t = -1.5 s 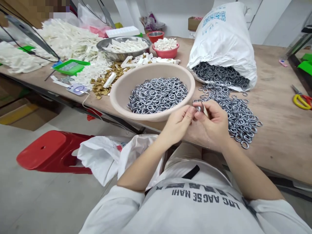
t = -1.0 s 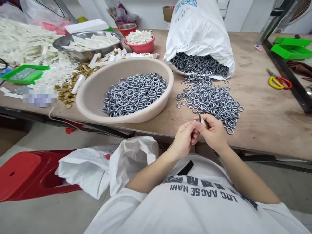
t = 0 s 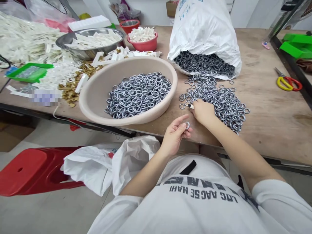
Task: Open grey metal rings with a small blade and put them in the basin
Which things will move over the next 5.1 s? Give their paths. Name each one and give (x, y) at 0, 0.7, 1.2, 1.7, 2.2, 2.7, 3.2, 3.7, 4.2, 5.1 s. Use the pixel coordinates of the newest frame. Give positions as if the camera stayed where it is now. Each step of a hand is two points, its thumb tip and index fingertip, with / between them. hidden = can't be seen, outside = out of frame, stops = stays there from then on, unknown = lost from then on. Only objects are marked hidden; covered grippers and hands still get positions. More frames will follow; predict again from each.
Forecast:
small blade with pale handle: (192, 107) (205, 121) (209, 123) (200, 131) (204, 114) (202, 116) (197, 123) (203, 126) (212, 127) (200, 136)
handful of grey metal rings: (187, 125) (195, 123) (200, 129) (194, 126) (200, 138) (181, 131) (188, 135) (186, 132) (200, 126) (196, 132)
left hand: (186, 124)/(188, 119) (194, 120)/(198, 117) (199, 124)/(201, 127) (195, 121)/(195, 127) (198, 128)/(198, 134) (184, 123)/(183, 128) (191, 127)/(192, 128) (187, 126)/(190, 125) (198, 125)/(199, 129) (195, 124)/(195, 135)
right hand: (193, 108)/(195, 106) (197, 120)/(196, 123) (199, 124)/(200, 125) (196, 134)/(202, 138) (200, 117)/(206, 124) (200, 118)/(202, 115) (187, 127)/(188, 127) (199, 130)/(201, 125) (200, 127)/(204, 127) (197, 139)/(205, 145)

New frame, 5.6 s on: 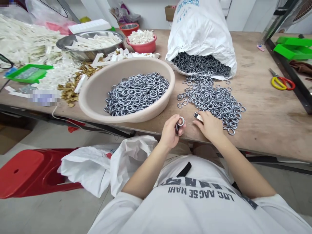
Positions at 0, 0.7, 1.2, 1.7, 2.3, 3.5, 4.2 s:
small blade with pale handle: (199, 117) (198, 123) (197, 124) (196, 124) hidden (193, 121) (185, 132)
handful of grey metal rings: (179, 124) (187, 128) (186, 125) (193, 121) (198, 138) (186, 123) (181, 129)
left hand: (181, 116)/(181, 125) (190, 122)/(190, 129) (186, 117)/(187, 127) (193, 115)/(193, 124) (197, 130)/(193, 141) (186, 119)/(186, 126) (179, 121)/(182, 131)
right hand: (196, 119)/(199, 116) (191, 120)/(188, 122) (191, 116)/(188, 118) (194, 127)/(200, 133) (212, 113)/(213, 120) (183, 128)/(189, 119) (182, 137)/(186, 140)

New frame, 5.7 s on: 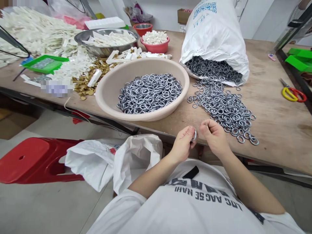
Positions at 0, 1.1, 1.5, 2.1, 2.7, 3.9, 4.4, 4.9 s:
small blade with pale handle: (208, 127) (195, 107) (209, 120) (201, 132) (199, 128) (215, 126) (213, 125) (202, 134)
handful of grey metal rings: (194, 136) (181, 132) (193, 126) (195, 132) (194, 131) (196, 127) (199, 132) (198, 130)
left hand: (192, 126)/(194, 138) (186, 121)/(184, 123) (199, 124)/(197, 131) (199, 124)/(196, 133) (200, 129)/(196, 136) (202, 124)/(200, 129) (201, 124)/(201, 133) (199, 123)/(199, 131)
right hand: (198, 129)/(200, 134) (194, 109)/(195, 112) (202, 121)/(201, 124) (199, 134)/(204, 138) (199, 126)/(205, 133) (204, 126)/(203, 128) (203, 127)/(204, 125) (199, 136)/(206, 141)

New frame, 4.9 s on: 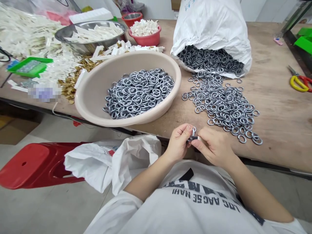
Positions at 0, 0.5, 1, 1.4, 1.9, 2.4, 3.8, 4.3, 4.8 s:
small blade with pale handle: (196, 138) (202, 124) (207, 112) (203, 124) (206, 126) (198, 136) (201, 129) (200, 135) (201, 119)
handful of grey metal rings: (192, 134) (195, 142) (180, 131) (195, 134) (191, 134) (191, 135) (190, 132) (191, 132) (186, 134)
left hand: (192, 126)/(193, 135) (195, 133)/(194, 142) (180, 119)/(183, 126) (196, 126)/(198, 133) (197, 129)/(194, 135) (196, 131)/(195, 137) (199, 130)/(198, 134) (196, 127)/(195, 134) (190, 130)/(190, 137)
right hand: (193, 142)/(202, 145) (203, 119)/(207, 127) (197, 113)/(198, 118) (198, 123)/(196, 126) (197, 130)/(197, 128) (196, 140)/(205, 146) (195, 130)/(194, 126) (197, 139)/(204, 142) (192, 124)/(192, 122)

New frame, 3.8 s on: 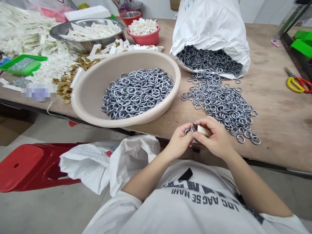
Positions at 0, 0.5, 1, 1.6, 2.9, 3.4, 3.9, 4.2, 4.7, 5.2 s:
small blade with pale handle: (201, 129) (200, 135) (201, 120) (164, 76) (239, 84) (230, 78) (215, 81) (216, 91) (215, 103) (211, 112)
pile of grey metal rings: (221, 103) (221, 103) (221, 103) (221, 103) (221, 103) (219, 104) (219, 109) (217, 111) (220, 105) (218, 107)
handful of grey metal rings: (190, 133) (190, 133) (186, 135) (129, 92) hidden hidden hidden hidden hidden hidden
small bunch of grey metal rings: hidden hidden hidden hidden hidden hidden hidden hidden (194, 103) (201, 117)
left hand: (199, 130)/(197, 134) (196, 127)/(195, 134) (190, 131)/(190, 137) (129, 90)/(130, 89) (192, 68)/(186, 66) unknown
right hand: (195, 131)/(194, 126) (197, 140)/(204, 143) (192, 125)/(192, 123) (158, 79)/(160, 74) (239, 84)/(235, 87) (231, 79)/(229, 81) (215, 81)/(210, 84) (217, 93)/(210, 89) (212, 104)/(207, 101) (203, 115)/(203, 116)

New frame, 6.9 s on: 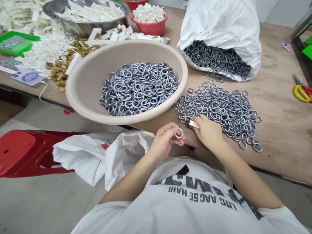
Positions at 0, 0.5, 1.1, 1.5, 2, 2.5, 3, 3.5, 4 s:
small blade with pale handle: (194, 124) (202, 129) (191, 138) (187, 125) (202, 127) (197, 134) (197, 122) (190, 122) (203, 126)
small bunch of grey metal rings: (179, 133) (191, 127) (188, 133) (175, 136) (191, 131) (186, 134) (190, 146) (166, 130) (186, 141)
grey metal ring: hidden hidden hidden hidden hidden hidden hidden (186, 128) (189, 136)
left hand: (179, 128)/(178, 133) (189, 124)/(192, 129) (189, 125)/(186, 136) (176, 130)/(179, 134) (190, 128)/(191, 134) (185, 125)/(187, 139) (188, 132)/(188, 149) (174, 127)/(174, 129) (188, 128)/(188, 142)
right hand: (193, 126)/(194, 122) (194, 128)/(196, 132) (189, 141)/(196, 145) (188, 127)/(190, 123) (194, 127)/(194, 132) (196, 137)/(195, 139) (195, 127)/(197, 133) (186, 125)/(189, 128) (194, 131)/(194, 133)

